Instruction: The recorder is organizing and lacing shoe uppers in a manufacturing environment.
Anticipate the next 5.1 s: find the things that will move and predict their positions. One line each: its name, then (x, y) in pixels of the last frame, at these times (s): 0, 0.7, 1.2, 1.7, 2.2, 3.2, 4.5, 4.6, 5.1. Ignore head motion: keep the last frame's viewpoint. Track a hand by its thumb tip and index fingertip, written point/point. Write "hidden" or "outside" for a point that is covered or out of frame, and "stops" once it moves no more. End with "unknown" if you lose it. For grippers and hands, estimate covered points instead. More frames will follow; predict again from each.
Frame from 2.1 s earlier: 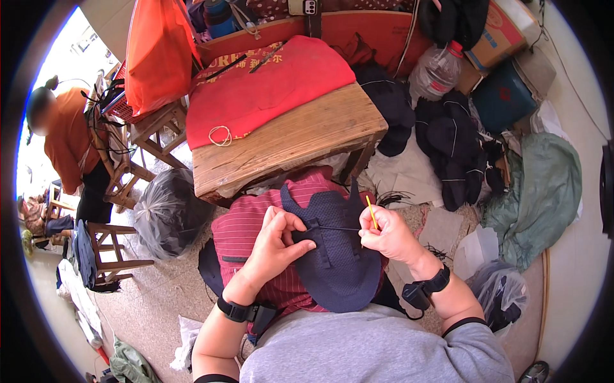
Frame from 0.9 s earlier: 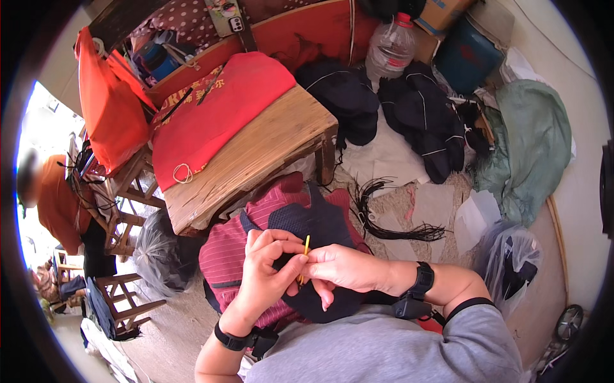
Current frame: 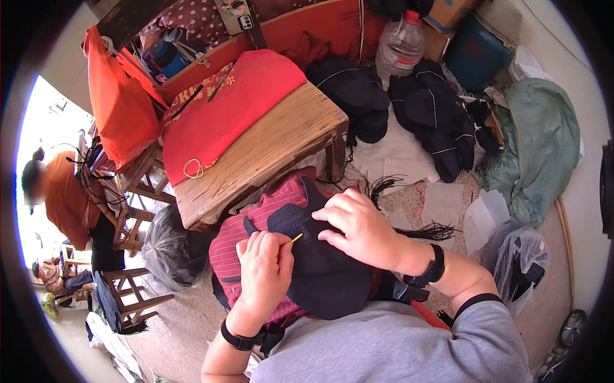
yellow lacing needle: (293, 240) (291, 243) (310, 231) (330, 230) (335, 220) (475, 115) (295, 255) (296, 255) (284, 270)
black shoelace: (305, 241) (309, 235) (311, 245) (312, 236) (310, 243) (357, 210) (298, 249) stops
left hand: (285, 247)/(284, 246) (303, 257)/(290, 235) (290, 258)/(290, 241) (296, 257)/(297, 246) (286, 266)/(272, 254) (286, 253)/(281, 253) (299, 261)/(287, 254) (299, 263)/(288, 256) (286, 273)/(281, 268)
right hand: (327, 234)/(321, 215) (320, 230)/(320, 224) (317, 236)/(324, 220) (341, 232)/(352, 225) (334, 230)/(319, 226) (473, 123)/(476, 119) (306, 252)/(309, 242) stops

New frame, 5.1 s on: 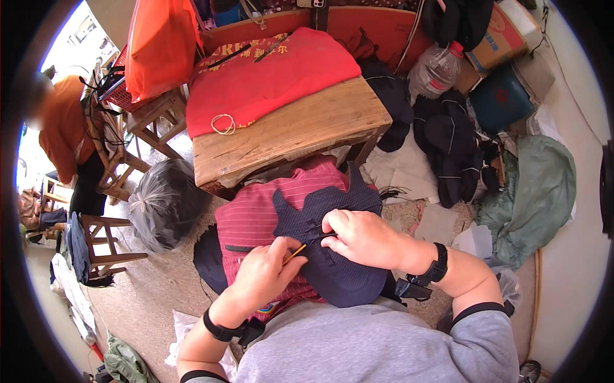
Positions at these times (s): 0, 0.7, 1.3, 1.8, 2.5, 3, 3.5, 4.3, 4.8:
navy mesh shoe upper: (331, 249) (329, 237) (335, 238) (333, 236) (330, 238) (333, 239) (332, 244) stops
yellow lacing needle: (296, 253) (149, 258) (174, 258) (206, 256) (296, 248) (322, 256) (321, 245) (357, 232) (376, 226)
black shoelace: (316, 237) (263, 248) (288, 235) (302, 232) (312, 234) (324, 227) (324, 227) (333, 226) (341, 237)
left hand: (299, 257)/(294, 250) (156, 266)/(155, 263) (148, 260)/(149, 255) (200, 250)/(208, 235) (290, 254)/(298, 247) (302, 267)/(308, 252) (299, 258)/(303, 247) (325, 261)/(328, 241) (324, 264)/(325, 246)
right hand: (326, 243)/(332, 230) (323, 246)/(329, 234) (333, 249)/(326, 232) (331, 244)/(328, 231) (329, 242)/(328, 230) (362, 227)/(360, 216) (359, 242)/(355, 223) (375, 228)/(374, 226) (380, 235)/(385, 231)

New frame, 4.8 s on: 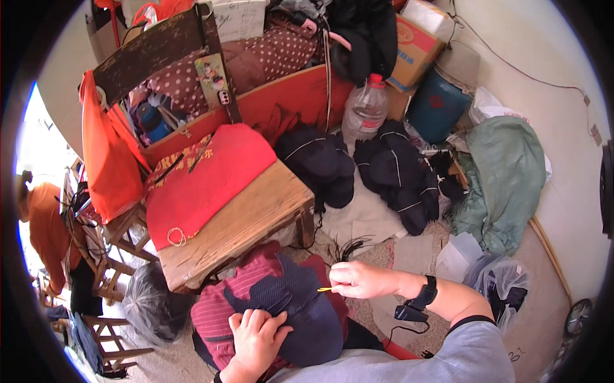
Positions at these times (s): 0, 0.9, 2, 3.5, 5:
yellow lacing needle: (326, 289) (303, 292) (313, 269) (303, 315) (295, 321)
black shoelace: (297, 306) (292, 304) (288, 302) (282, 302) (281, 305)
left hand: (291, 332)/(285, 317) (287, 330)/(283, 313) (282, 331)/(273, 316) (285, 329)/(273, 324) (290, 331)/(275, 325)
right hand: (333, 295)/(337, 291) (301, 297)/(292, 295) (315, 280)/(317, 275) (315, 316)/(317, 313) (299, 315)/(306, 308)

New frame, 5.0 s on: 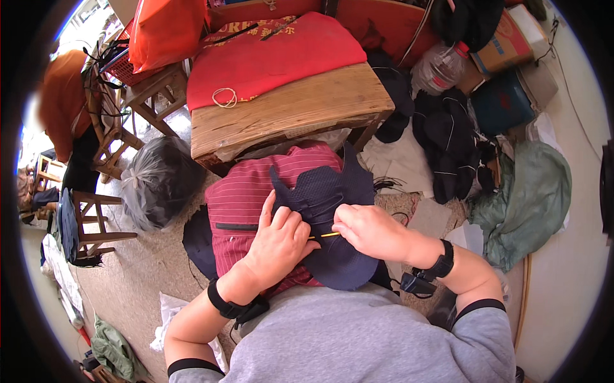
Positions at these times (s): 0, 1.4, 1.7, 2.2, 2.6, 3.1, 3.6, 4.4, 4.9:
yellow lacing needle: (328, 235) (295, 251) (299, 269) (218, 260) (160, 247) (227, 246) (308, 271) (356, 224) (335, 230)
black shoelace: (319, 211) (315, 226) (316, 223) (321, 233) (301, 235) (319, 220) (324, 213) (320, 207) (318, 208)
left hand: (314, 245)/(303, 233) (299, 259)/(290, 258) (302, 260)/(298, 259) (294, 275)/(291, 273) (153, 241)/(163, 245) (217, 239)/(230, 243) (310, 263)/(319, 268) (322, 262)/(335, 237) (323, 268)/(336, 243)
right hand: (336, 229)/(346, 223) (334, 256)/(340, 233) (336, 254)/(342, 236) (342, 226)/(340, 230) (340, 218)/(337, 217) (345, 230)/(336, 206) (339, 262)/(332, 251) (373, 219)/(369, 216) (350, 232)/(354, 229)

